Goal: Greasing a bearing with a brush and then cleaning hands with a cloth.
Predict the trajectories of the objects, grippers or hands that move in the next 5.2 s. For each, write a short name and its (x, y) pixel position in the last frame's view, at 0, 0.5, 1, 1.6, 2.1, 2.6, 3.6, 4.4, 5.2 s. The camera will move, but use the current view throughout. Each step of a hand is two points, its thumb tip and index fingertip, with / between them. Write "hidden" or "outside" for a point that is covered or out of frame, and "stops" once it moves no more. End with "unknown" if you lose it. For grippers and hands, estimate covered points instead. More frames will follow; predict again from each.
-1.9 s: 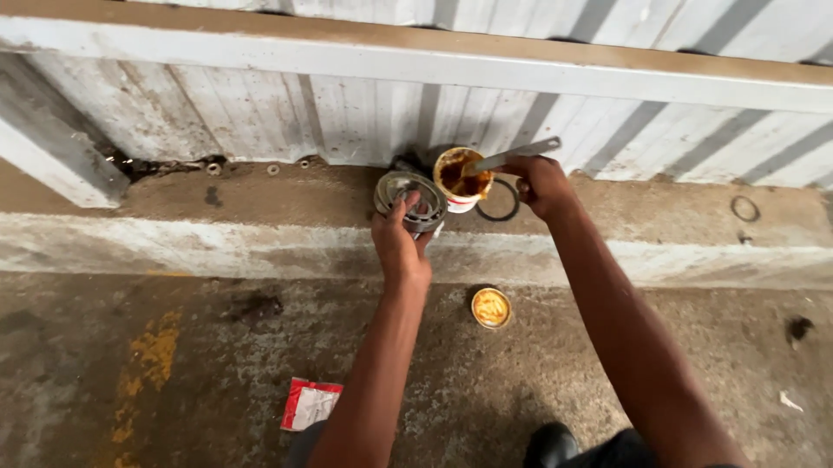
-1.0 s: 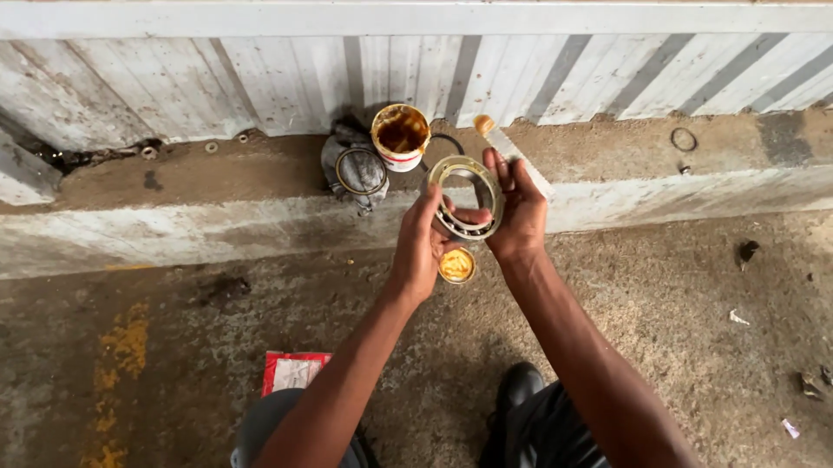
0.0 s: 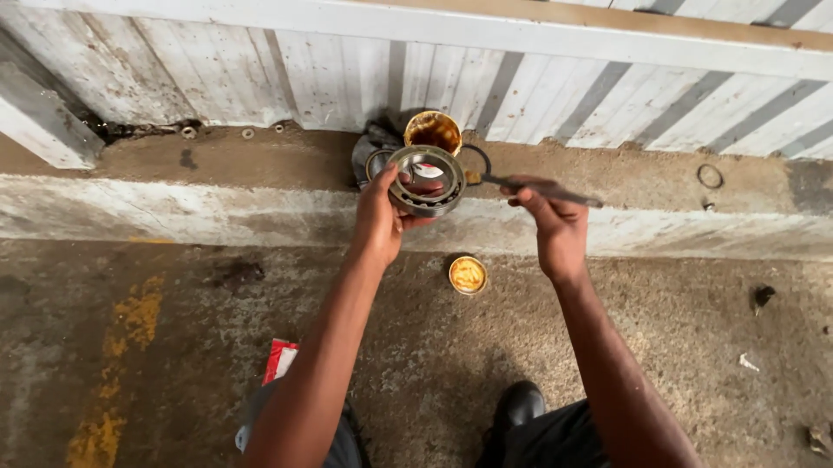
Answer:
steel ball bearing: (426, 179) (413, 177) (440, 186) (440, 185) (436, 177) (426, 178) (416, 172) (395, 178) (387, 179)
flat metal spatula blade: (536, 190) (486, 237) (487, 226) (497, 217) (519, 201) (485, 237) (520, 220) (493, 165) (433, 136)
left hand: (388, 166)/(404, 176) (379, 167)/(397, 174) (428, 175)/(432, 177) (428, 176)/(432, 177) (411, 168)/(426, 164) (392, 169)/(408, 174) (380, 164)/(404, 164) (369, 171)/(383, 167) (363, 172)/(376, 171)
right hand: (524, 192)/(515, 188) (480, 231)/(468, 226) (485, 223)/(473, 215) (482, 222)/(475, 218) (508, 208)/(499, 210) (479, 229)/(470, 219) (508, 210)/(500, 207) (490, 171)/(485, 168) (428, 141)/(430, 138)

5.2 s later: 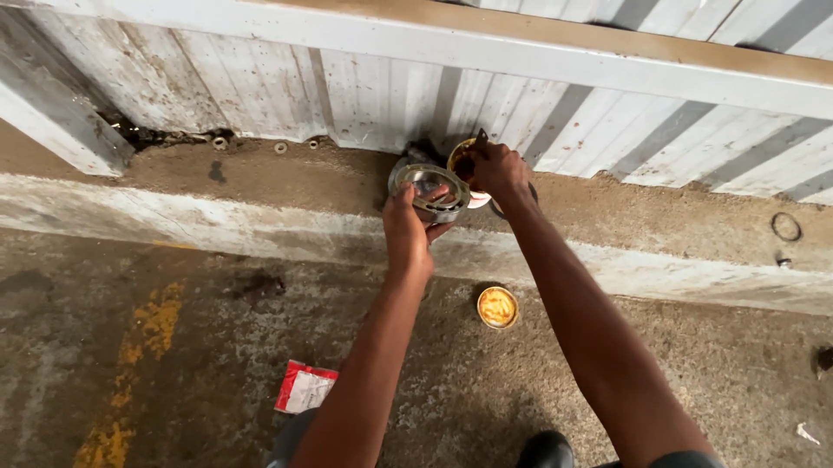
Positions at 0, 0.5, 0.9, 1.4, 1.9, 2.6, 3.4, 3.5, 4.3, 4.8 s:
steel ball bearing: (428, 194) (426, 192) (454, 187) (485, 195) (480, 195) (487, 182) (473, 192) (478, 188) (484, 185) (507, 185)
flat metal spatula blade: (478, 148) (495, 147) (574, 172) (602, 238) (532, 270) (539, 261) (542, 265) (588, 268) (562, 271) (581, 235)
left hand: (405, 185)/(417, 183) (401, 186)/(412, 181) (426, 182)/(445, 176) (456, 185)/(467, 192) (448, 188)/(459, 191) (474, 187)/(479, 174) (464, 190)/(469, 184) (465, 191)/(468, 177) (473, 188)/(478, 172) (484, 196)/(498, 176)
right hand: (472, 153)/(474, 149) (494, 150)/(487, 160) (573, 170)/(571, 176) (589, 240)/(577, 233) (528, 261)/(522, 249) (534, 258)/(530, 243) (534, 259)/(525, 251) (567, 250)/(558, 236) (547, 262)/(538, 257) (584, 237)/(578, 240)

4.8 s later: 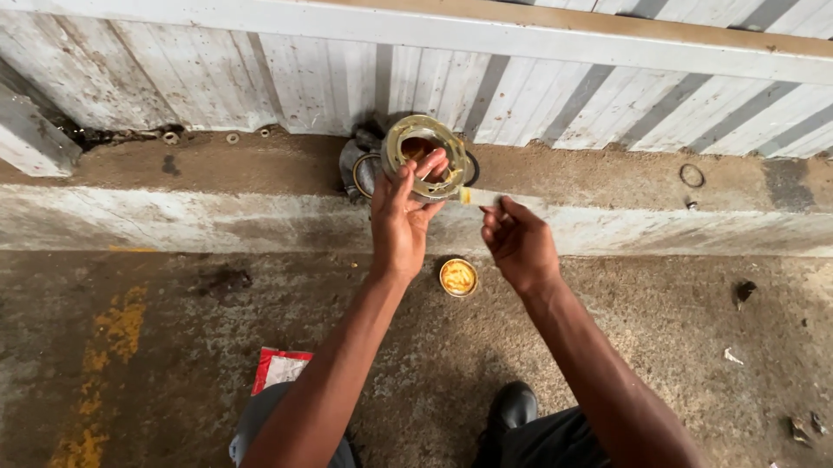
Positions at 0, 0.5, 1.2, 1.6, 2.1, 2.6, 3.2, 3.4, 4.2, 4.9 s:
steel ball bearing: (424, 157) (436, 163) (457, 224) (454, 242) (453, 242) (449, 241) (440, 222) (439, 213) (450, 192) (456, 195)
flat metal spatula blade: (505, 200) (532, 183) (539, 200) (519, 215) (545, 193) (508, 220) (502, 215) (499, 211) (536, 175) (509, 205)
left hand: (404, 169)/(416, 150) (398, 172)/(420, 164) (438, 189)/(447, 212) (444, 199)/(448, 224) (444, 198)/(447, 223) (439, 197)/(444, 222) (420, 185)/(432, 208) (415, 179)/(430, 200) (427, 177)/(441, 186) (433, 182)/(446, 188)
right hand: (508, 201)/(502, 205) (530, 184)/(528, 188) (514, 196)/(510, 188) (496, 219)/(495, 209) (523, 204)/(524, 206) (497, 225)/(488, 215) (496, 220)/(487, 214) (490, 218)/(483, 209) (520, 191)/(513, 193) (503, 207)/(498, 202)

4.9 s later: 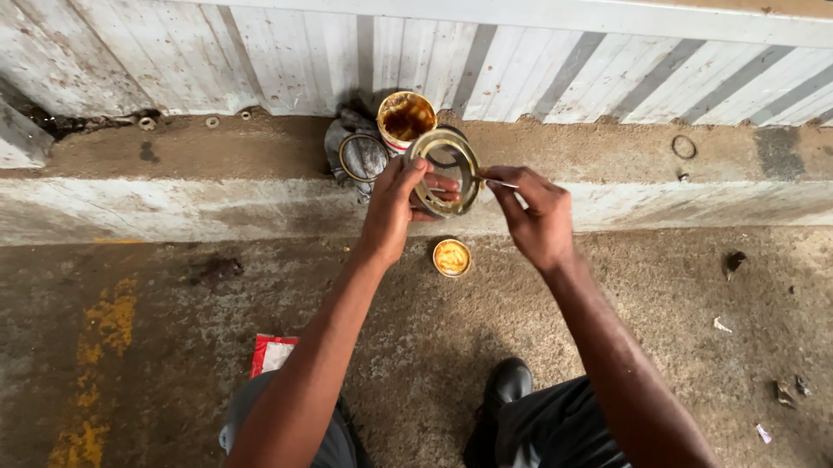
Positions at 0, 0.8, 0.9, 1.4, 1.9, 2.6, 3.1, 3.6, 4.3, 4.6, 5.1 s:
steel ball bearing: (442, 173) (431, 148) (428, 148) (411, 158) (410, 162) (437, 155) (429, 155) (432, 153) (427, 150) (471, 174) (485, 192)
flat metal spatula blade: (497, 182) (551, 148) (547, 155) (478, 224) (493, 206) (501, 181) (541, 160) (504, 183) (539, 164) (528, 185) (518, 173)
left hand: (418, 160)/(432, 166) (415, 159)/(419, 141) (415, 162)/(418, 137) (407, 164)/(404, 143) (405, 165)/(404, 145) (435, 174)/(421, 133) (413, 163)/(423, 141) (427, 169)/(427, 142) (413, 163)/(419, 133) (452, 186)/(462, 170) (448, 171)/(481, 200)
right hand: (492, 184)/(486, 179) (532, 162)/(535, 157) (522, 168)/(527, 167) (456, 202)/(465, 209) (474, 204)/(476, 212) (475, 190)/(472, 184) (521, 164)/(517, 162) (484, 181)/(488, 183) (530, 162)/(523, 158) (516, 179)/(499, 168) (514, 167)/(499, 164)

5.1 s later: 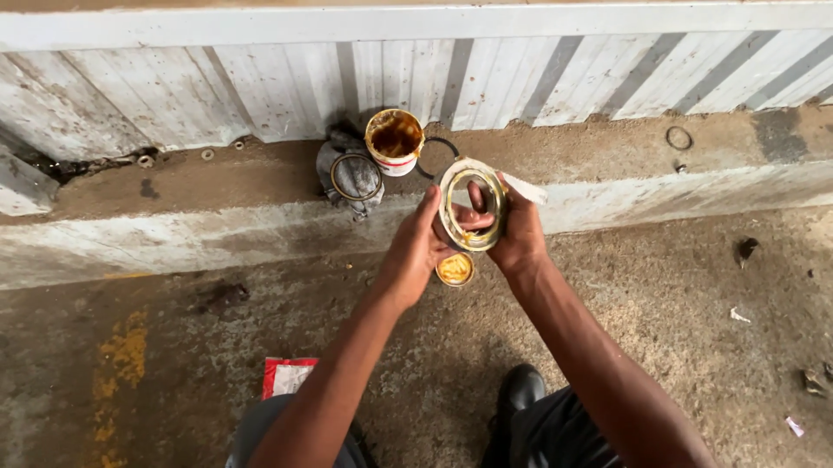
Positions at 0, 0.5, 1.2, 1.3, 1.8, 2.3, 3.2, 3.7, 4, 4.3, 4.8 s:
steel ball bearing: (472, 205) (475, 244) (463, 242) (460, 242) (447, 225) (416, 188) (404, 165) (397, 164) (395, 164) (404, 166) (398, 162)
flat metal spatula blade: (508, 183) (487, 183) (527, 159) (529, 163) (536, 162) (492, 191) (472, 189) (520, 160) (522, 162) (486, 187) (512, 167)
left hand: (430, 188)/(467, 215) (455, 221)/(465, 245) (437, 219)/(440, 238) (434, 219)/(437, 238) (418, 203)/(421, 226) (396, 184)/(414, 186) (404, 184)/(408, 159) (390, 178)/(393, 155) (389, 178)/(394, 153) (406, 183)/(409, 160) (403, 184)/(403, 157)
right hand: (503, 178)/(487, 176) (479, 189)/(472, 195) (508, 175)/(503, 171) (510, 177)/(506, 176) (517, 178)/(510, 176) (478, 203)/(469, 198) (467, 198)/(458, 188) (506, 172)/(506, 168) (500, 173)/(496, 172) (470, 189)/(464, 185) (490, 181)/(486, 179)

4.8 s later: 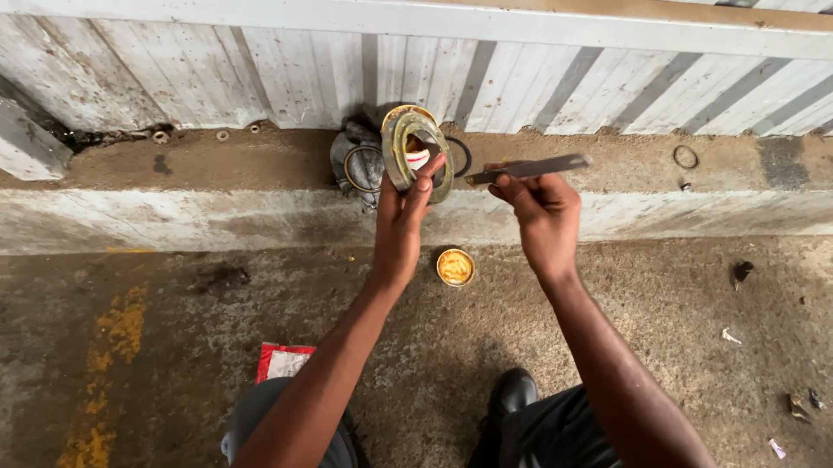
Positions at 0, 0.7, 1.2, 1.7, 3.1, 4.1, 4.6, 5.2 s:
steel ball bearing: (418, 157) (423, 163) (441, 211) (446, 229) (432, 219) (443, 224) stops
flat metal spatula blade: (528, 169) (514, 172) (541, 159) (488, 186) (430, 263) (529, 169) (507, 181) (523, 168)
left hand: (422, 179)/(422, 153) (420, 181)/(418, 153) (392, 181)/(429, 199) (413, 188)/(437, 212) (400, 185)/(416, 195) (420, 179)/(432, 204) (435, 189)/(429, 233) (411, 174)/(424, 214)
right hand: (507, 182)/(502, 179) (495, 191)/(487, 193) (522, 172)/(524, 184) (471, 202)/(461, 196) (430, 250)/(419, 238) (519, 180)/(520, 183) (509, 183)/(499, 182) (514, 176)/(519, 181)

